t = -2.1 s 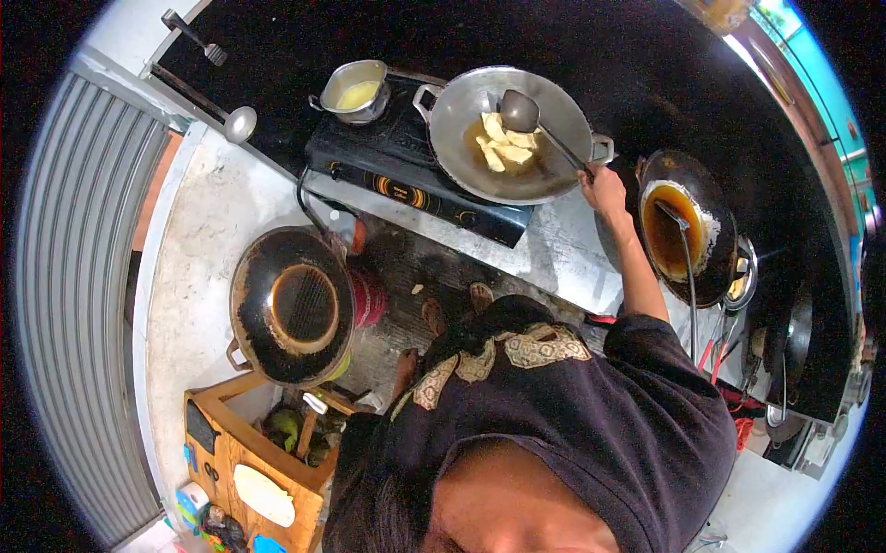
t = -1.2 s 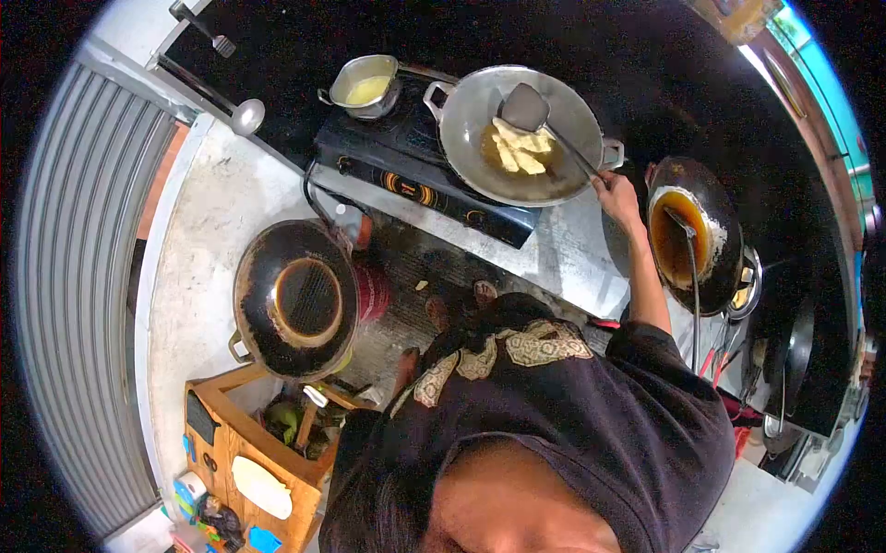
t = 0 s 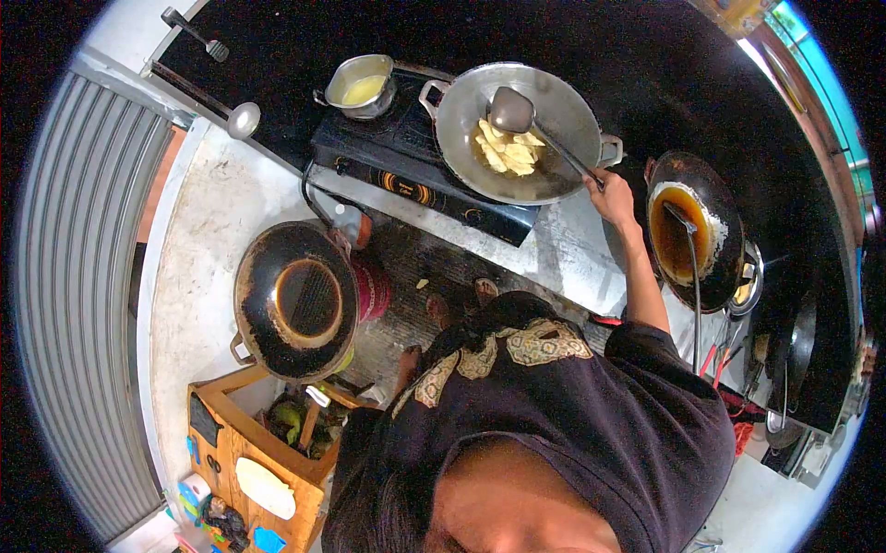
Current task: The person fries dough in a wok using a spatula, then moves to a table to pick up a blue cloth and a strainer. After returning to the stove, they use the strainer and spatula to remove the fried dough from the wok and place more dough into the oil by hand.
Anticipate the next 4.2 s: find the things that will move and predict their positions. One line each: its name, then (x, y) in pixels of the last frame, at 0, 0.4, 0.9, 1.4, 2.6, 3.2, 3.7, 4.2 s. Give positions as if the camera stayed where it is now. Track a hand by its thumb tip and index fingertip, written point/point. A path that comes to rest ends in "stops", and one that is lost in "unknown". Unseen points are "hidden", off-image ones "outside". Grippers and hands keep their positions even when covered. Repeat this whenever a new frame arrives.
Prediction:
long metal spatula: (545, 138) (571, 131) (584, 166) (558, 153) (572, 156) (582, 154) (584, 159) (569, 174)
pale dough strips: (508, 149) (513, 143) (509, 144) (509, 151) (521, 155) (524, 146) (525, 147) (544, 129)
left hand: (420, 344)/(417, 344) (423, 345)/(420, 344) (421, 337)/(422, 340) (429, 339)/(427, 341) (431, 343)/(431, 345) (438, 336)/(437, 337) stops
right hand: (588, 179)/(594, 172) (605, 176)/(611, 170) (617, 201)/(620, 199) (595, 194)/(601, 189) (609, 196)/(613, 189) (614, 197)/(618, 190) (619, 205)/(624, 197) (606, 215)/(609, 206)

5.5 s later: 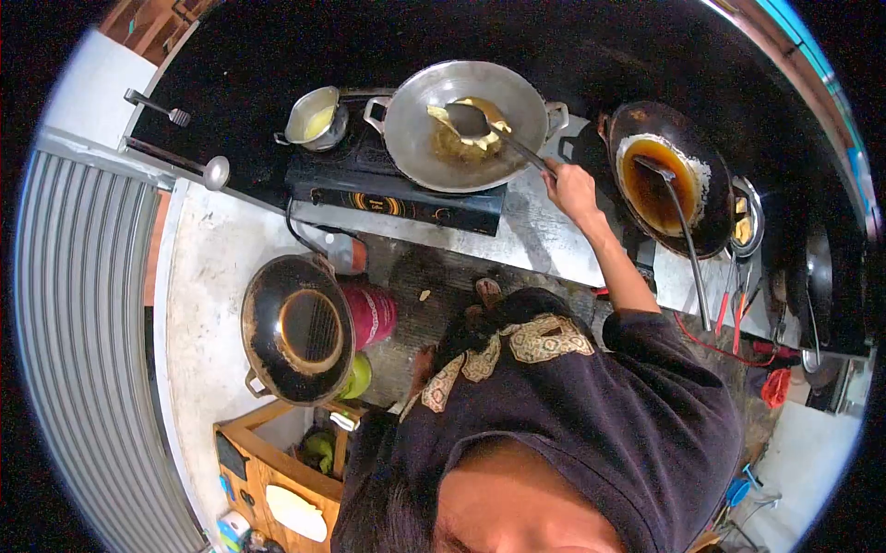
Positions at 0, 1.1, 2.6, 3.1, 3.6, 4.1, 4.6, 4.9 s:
long metal spatula: (507, 140) (472, 137) (526, 130) (501, 169) (484, 132) (466, 148) (531, 128) (510, 140)
pale dough strips: (475, 135) (437, 131) (468, 135) (449, 139) (453, 130) (464, 144) (473, 130) (461, 139)
left hand: (432, 343)/(430, 345) (418, 357)/(417, 359) (417, 357)/(419, 361) (419, 350)/(421, 358) (417, 353)/(416, 355) (424, 354)/(420, 356) (419, 357)/(419, 356) (420, 365)/(415, 360)
right hand: (546, 174)/(549, 164) (499, 163)/(503, 165) (549, 165)/(556, 159) (532, 179)/(536, 186) (515, 166)/(521, 157) (501, 182)/(504, 171) (551, 163)/(560, 155) (539, 178)/(548, 170)

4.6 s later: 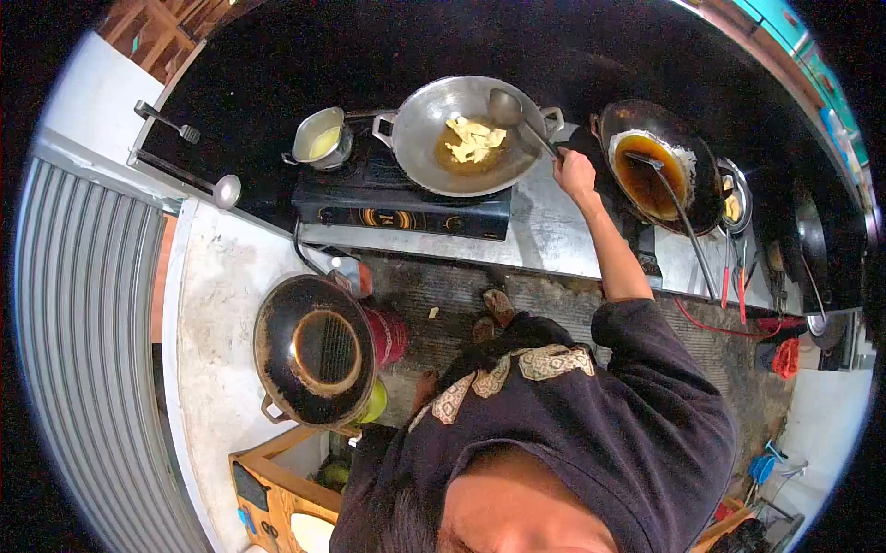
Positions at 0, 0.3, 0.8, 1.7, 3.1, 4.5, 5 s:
long metal spatula: (532, 130) (514, 142) (512, 144) (527, 143) (490, 196) stops
red-handled mesh strainer: (737, 231) (737, 231) (737, 231) (737, 231) (737, 231) outside outside
pale dough strips: (473, 140) (462, 149) (465, 150) (450, 166) stops
golden fried dough pieces: (732, 205) (732, 205) (732, 205) (732, 205) (732, 205) outside outside
left hand: (438, 367)/(438, 367) (441, 374)/(435, 371) (433, 363)/(434, 369) (442, 362)/(439, 361) (596, 355)/(589, 357) (654, 445)/(648, 442) outside
right hand: (555, 158)/(561, 150) (546, 173)/(552, 165) (536, 173)/(542, 166) (550, 176)/(544, 160) (725, 283)/(732, 284) outside outside

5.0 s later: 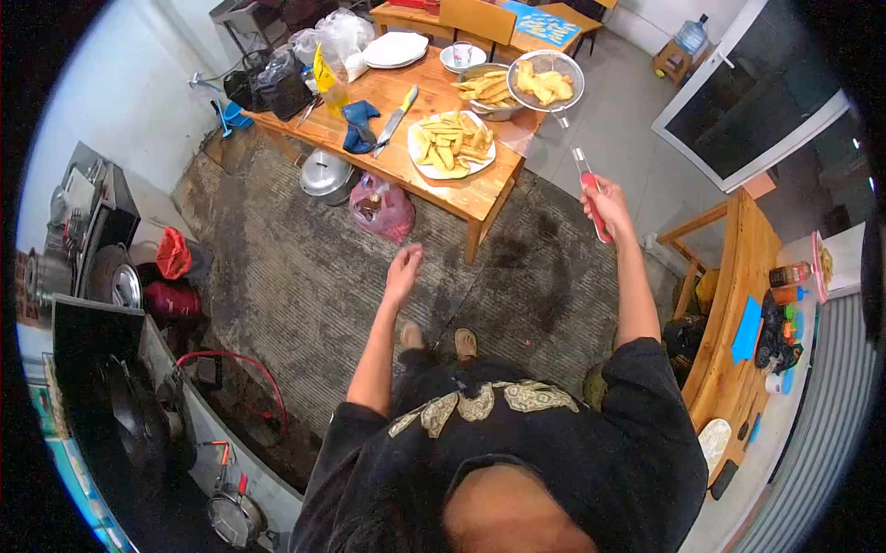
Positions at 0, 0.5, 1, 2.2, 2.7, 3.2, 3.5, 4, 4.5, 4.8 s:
red-handled mesh strainer: (561, 118) (559, 68) (547, 61) (536, 69) (568, 112) (672, 421) (618, 532) outside outside outside
golden fried dough pieces: (544, 84) (549, 51) (533, 50) (505, 82) (505, 82) hidden hidden hidden hidden hidden
left hand: (418, 252)/(419, 246) (446, 95)/(446, 102) (474, 85)/(470, 89) (459, 81)/(450, 87) (516, 138)/(520, 145) (573, 431)/(573, 431) (572, 493)/(568, 492) outside outside outside
right hand: (584, 185)/(582, 178) (589, 127)/(589, 122) (578, 114)/(581, 112) (556, 132)/(560, 118) (563, 176)/(581, 169) (579, 442)/(594, 458) (549, 520)/(545, 525) outside outside outside

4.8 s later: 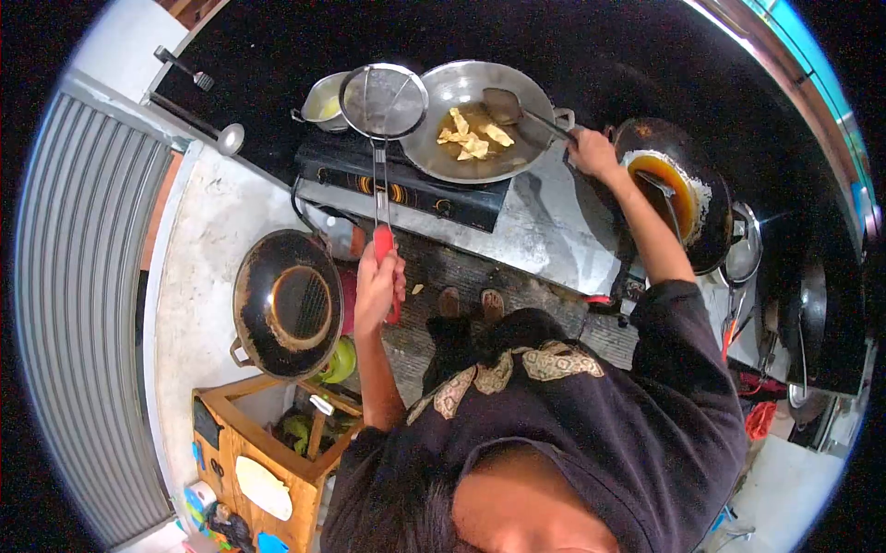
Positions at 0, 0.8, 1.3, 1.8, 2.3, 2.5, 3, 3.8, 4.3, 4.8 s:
long metal spatula: (536, 119) (502, 147) (503, 127) (479, 141) (514, 122) (515, 102) (529, 107) (514, 155) (489, 135) (499, 147)
red-handled mesh strainer: (379, 147) (361, 122) (370, 117) (377, 115) (372, 119) (376, 118) (378, 120) (378, 118) (374, 121) (371, 120)
pale dough strips: (471, 137) (453, 123) (449, 131) (463, 132) (471, 132) (471, 129) (467, 135) (462, 133) (461, 107) (464, 131)
left hand: (396, 251)/(397, 248) (369, 214)/(370, 215) (375, 205)/(373, 212) (378, 207)/(377, 209) (375, 213)/(376, 214) (377, 212)/(378, 213) (380, 213)/(381, 213) (380, 209)/(380, 210) (373, 214)/(374, 214) (373, 213)/(374, 213)
right hand: (570, 142)/(575, 134) (530, 153)/(537, 163) (534, 158)/(541, 152) (512, 168)/(515, 161) (545, 155)/(551, 147) (544, 138)/(548, 126) (565, 134)/(569, 125) (543, 154)/(548, 165) (507, 145)/(508, 156) (529, 164)/(527, 172)

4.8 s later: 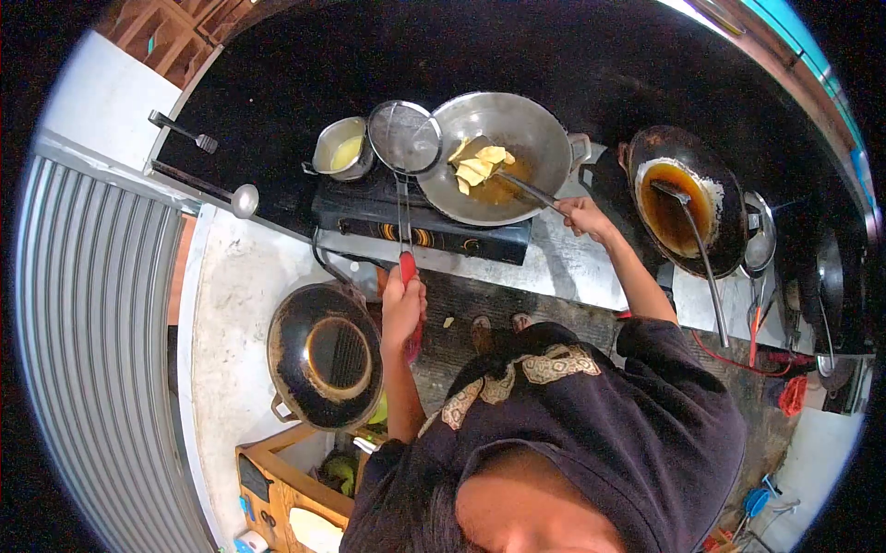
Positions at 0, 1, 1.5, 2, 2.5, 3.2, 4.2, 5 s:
long metal spatula: (521, 185) (530, 214) (527, 175) (534, 142) (555, 147) (511, 184) (509, 206) (509, 206)
red-handled mesh strainer: (401, 182) (418, 192) (448, 201) (452, 191) (427, 181) (422, 179) (420, 167) (423, 173)
pale dough strips: (478, 166) (483, 183) (480, 153) (452, 156) (423, 144) (418, 141) (417, 130) (418, 137)
left hand: (417, 278)/(418, 277) (428, 278)/(429, 281) (449, 275)/(454, 273) (445, 270)/(455, 267) (425, 267)/(431, 263) (416, 265)/(424, 261) (414, 251)/(422, 248) (422, 258)/(427, 256)
right hand: (557, 204)/(555, 211) (576, 245)/(578, 236) (571, 207)/(570, 195) (580, 195)/(582, 177) (583, 176)/(589, 172) (543, 192)/(545, 202) (544, 239)/(546, 230) (547, 228)/(547, 226)

